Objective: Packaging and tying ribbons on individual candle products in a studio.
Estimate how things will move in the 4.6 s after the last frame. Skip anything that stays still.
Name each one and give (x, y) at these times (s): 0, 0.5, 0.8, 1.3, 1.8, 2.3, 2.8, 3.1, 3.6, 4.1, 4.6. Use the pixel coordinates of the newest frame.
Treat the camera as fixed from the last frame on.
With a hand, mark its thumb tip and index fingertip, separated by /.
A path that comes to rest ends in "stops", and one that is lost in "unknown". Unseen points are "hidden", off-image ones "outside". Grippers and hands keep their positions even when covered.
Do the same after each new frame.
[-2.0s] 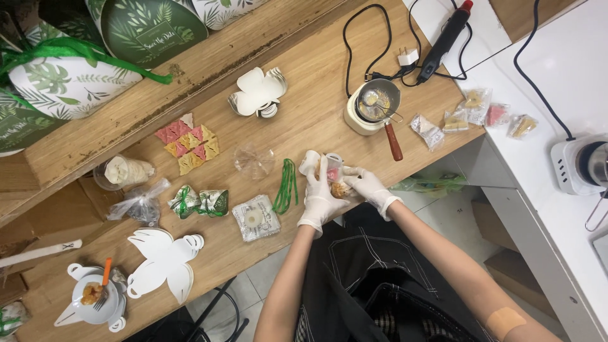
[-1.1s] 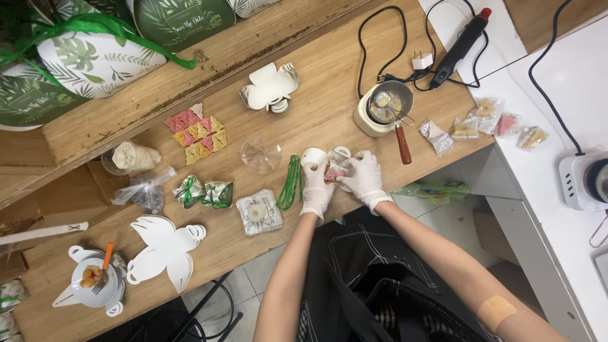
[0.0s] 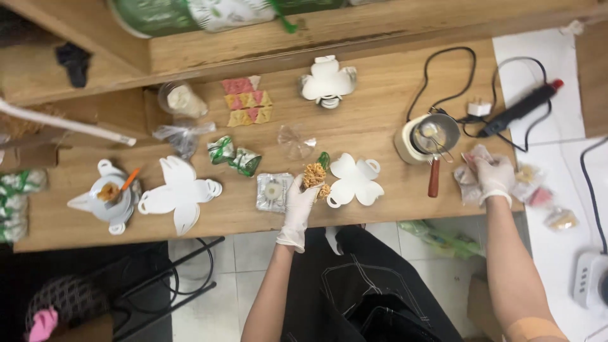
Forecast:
leaf-print paper gift box: (354, 181) (354, 181) (354, 181) (354, 181) (366, 184) (339, 130) (337, 75) (335, 85) (333, 82) (319, 78) (304, 75)
clump of shredded brown paper: (315, 178) (203, 187) (35, 135) hidden hidden hidden hidden hidden hidden hidden hidden
leaf-print paper gift box: (245, 161) (245, 161) (245, 161) (245, 161) (245, 161) (245, 161) (245, 161) (245, 161) (251, 155) (251, 158) (292, 150)
green ribbon: (245, 161) (245, 161) (245, 161) (245, 161) (245, 161) (245, 161) (245, 161) (245, 161) (250, 154) (251, 156) (292, 147)
left hand: (319, 184)/(315, 173) (209, 193)/(204, 184) (50, 138)/(45, 132) outside (169, 196)/(162, 190) (279, 196)/(273, 190) (265, 198)/(255, 193) (268, 196)/(254, 188) (258, 165)/(226, 151) (260, 162)/(242, 153) (300, 160)/(273, 131)
right hand: (474, 157)/(490, 159) (436, 160)/(443, 150) (314, 168)/(317, 161) (313, 200)/(320, 189) (376, 193)/(403, 196) (370, 127)/(370, 126) (356, 53)/(360, 48) (347, 64)/(353, 54) (353, 65)/(361, 62) (337, 80)/(343, 74) (295, 158)/(303, 149)

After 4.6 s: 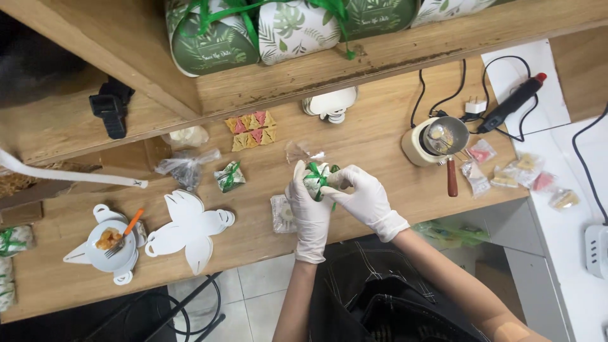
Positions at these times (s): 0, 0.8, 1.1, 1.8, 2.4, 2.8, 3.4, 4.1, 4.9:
leaf-print paper gift box: (318, 180) (334, 195) (351, 206) (346, 205) (318, 202) (322, 209) (319, 206) (289, 229) (270, 251)
green ribbon: (318, 177) (340, 188) (338, 184) (328, 188) (307, 186) (322, 194) (327, 197) (342, 156) (325, 196)
clump of shredded brown paper: hidden hidden hidden (345, 199) (330, 206) (318, 210) (321, 211) hidden hidden
left hand: (330, 190)/(301, 164) (352, 206)/(317, 173) (362, 216)/(344, 194) (304, 198)/(313, 182) (288, 198)/(321, 182) (320, 224)/(330, 190) (342, 220)/(332, 195) (276, 237)/(284, 219) (234, 260)/(259, 234)
right hand: (327, 189)/(333, 179) (334, 177)/(335, 174) (315, 169)/(317, 168) (364, 201)/(359, 190) (350, 205)/(343, 195) (343, 219)/(336, 208) (348, 227)/(346, 218) (382, 155)/(380, 153) (334, 183)/(340, 177)

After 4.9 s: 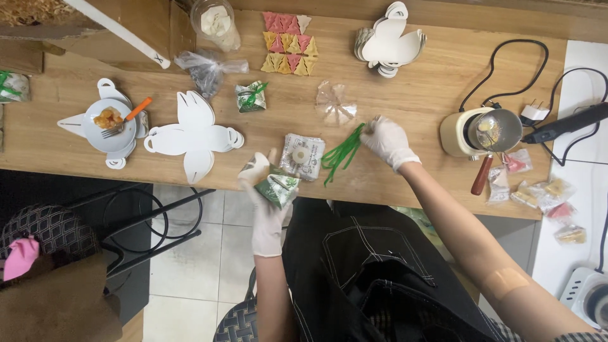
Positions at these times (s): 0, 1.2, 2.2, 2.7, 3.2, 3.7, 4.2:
leaf-print paper gift box: (273, 184) (398, 168) (405, 167) (407, 174) (402, 174) (400, 176) (395, 179)
green ribbon: (346, 148) (364, 143) stops
beige candle in clear wrapper: hidden hidden hidden hidden (410, 175) (443, 195) (502, 183)
clump of shredded brown paper: hidden hidden hidden (407, 166) (399, 162) (400, 175) (392, 172)
left hand: (240, 180)/(270, 163) (396, 179)/(394, 167) (394, 174)/(393, 166) (399, 181)/(406, 154) (390, 185)/(407, 153) (396, 190)/(399, 154) (390, 175)/(395, 168)
right hand: (362, 136)/(369, 133) (409, 177)/(412, 171) (416, 181)/(424, 175) (427, 188)/(429, 175) (402, 185)/(416, 168) (436, 206)/(439, 186) (499, 178)/(496, 182)

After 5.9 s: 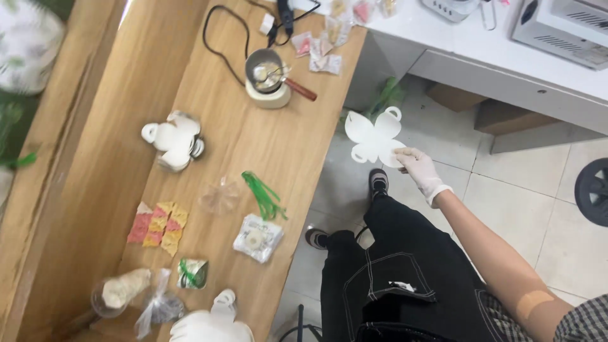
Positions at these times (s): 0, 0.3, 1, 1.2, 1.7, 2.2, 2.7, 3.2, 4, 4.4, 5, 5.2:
leaf-print paper gift box: (374, 137) (407, 139) (422, 133) (433, 138) (420, 137) (402, 120) (390, 140) (424, 93) hidden hidden hidden hidden
green plastic bag: (382, 99) (382, 99) (382, 99) (379, 107) (399, 119) (400, 112) (396, 126) (407, 118) (390, 113) stops
leaf-print paper gift box: (193, 274) (193, 274) (193, 274) (193, 274) (193, 274) (193, 274) (193, 274) (193, 274) (193, 274) (193, 274) (193, 274) (213, 265)
green ribbon: (191, 275) (191, 275) (191, 275) (191, 275) (191, 275) (191, 275) (191, 275) (191, 275) (191, 275) (191, 275) (191, 275) (209, 267)
right hand: (399, 156)/(394, 154) (438, 151)/(434, 136) (437, 155)/(431, 148) (443, 159)/(440, 153) (416, 135)/(415, 129) (403, 126)/(408, 124) (393, 147)/(403, 139) (410, 127)/(410, 124) (383, 120)/(371, 117) (348, 170)/(335, 172) (286, 232)/(276, 233) (260, 260)/(251, 255)

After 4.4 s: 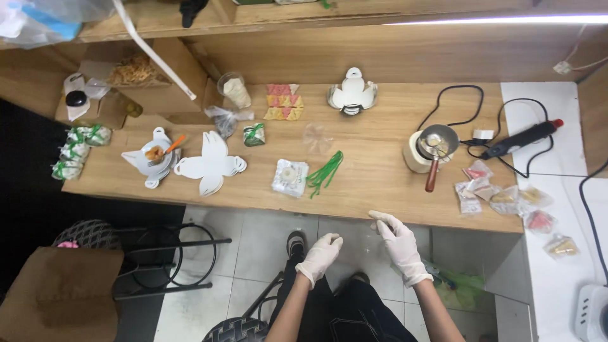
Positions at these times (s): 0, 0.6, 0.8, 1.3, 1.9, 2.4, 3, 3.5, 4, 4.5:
leaf-print paper gift box: (254, 135) (254, 135) (255, 136) (271, 143) (318, 156) (334, 153) (319, 154) (227, 166) (244, 159) (311, 162)
green ribbon: (254, 133) (254, 133) (254, 134) (274, 142) (325, 141) (338, 141) (328, 148) (328, 133) (332, 163) (334, 164)
left hand: (340, 239)/(337, 236) (267, 175)/(260, 166) (256, 151)/(242, 124) (269, 155)/(265, 130) (319, 157)/(319, 147) (343, 159)/(332, 142) (325, 160)/(316, 139) (237, 172)/(225, 157) (253, 164)/(234, 153) (313, 170)/(308, 148)
right hand: (379, 224)/(373, 213) (312, 183)/(308, 176) (286, 167)/(287, 160) (290, 143)/(298, 139) (360, 101)/(374, 95) (344, 150)/(345, 147) (329, 148)/(334, 149) (334, 140)/(335, 134) (333, 168)/(338, 166) (330, 163)/(327, 150)

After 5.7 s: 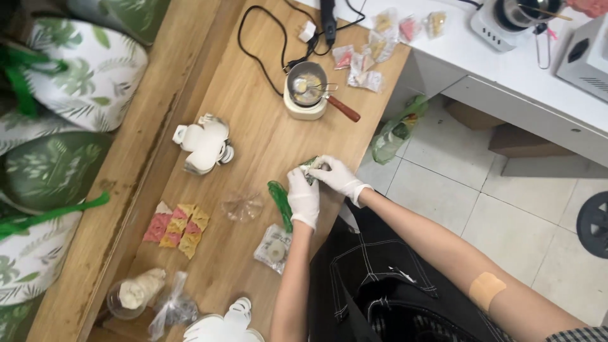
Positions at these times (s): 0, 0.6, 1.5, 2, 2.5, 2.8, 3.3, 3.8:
leaf-print paper gift box: (312, 170) (297, 176) (287, 178) (287, 178) (292, 171) (295, 168) (287, 171) (295, 174)
clump of shredded brown paper: hidden hidden hidden hidden (295, 171) (294, 169) (285, 178) (301, 179)
left hand: (315, 177)/(302, 172) (280, 182)/(278, 178) (295, 185)/(287, 182) (293, 186)/(288, 183) (301, 184)/(280, 165) (306, 175)/(290, 158) (291, 179)/(276, 167) (309, 189)/(290, 162)
right hand: (310, 174)/(312, 172) (309, 170)/(314, 169) (292, 181)/(294, 176) (292, 182)/(290, 175) (319, 166)/(312, 159) (321, 168)/(307, 160) (297, 174)/(293, 161) (313, 182)/(306, 168)

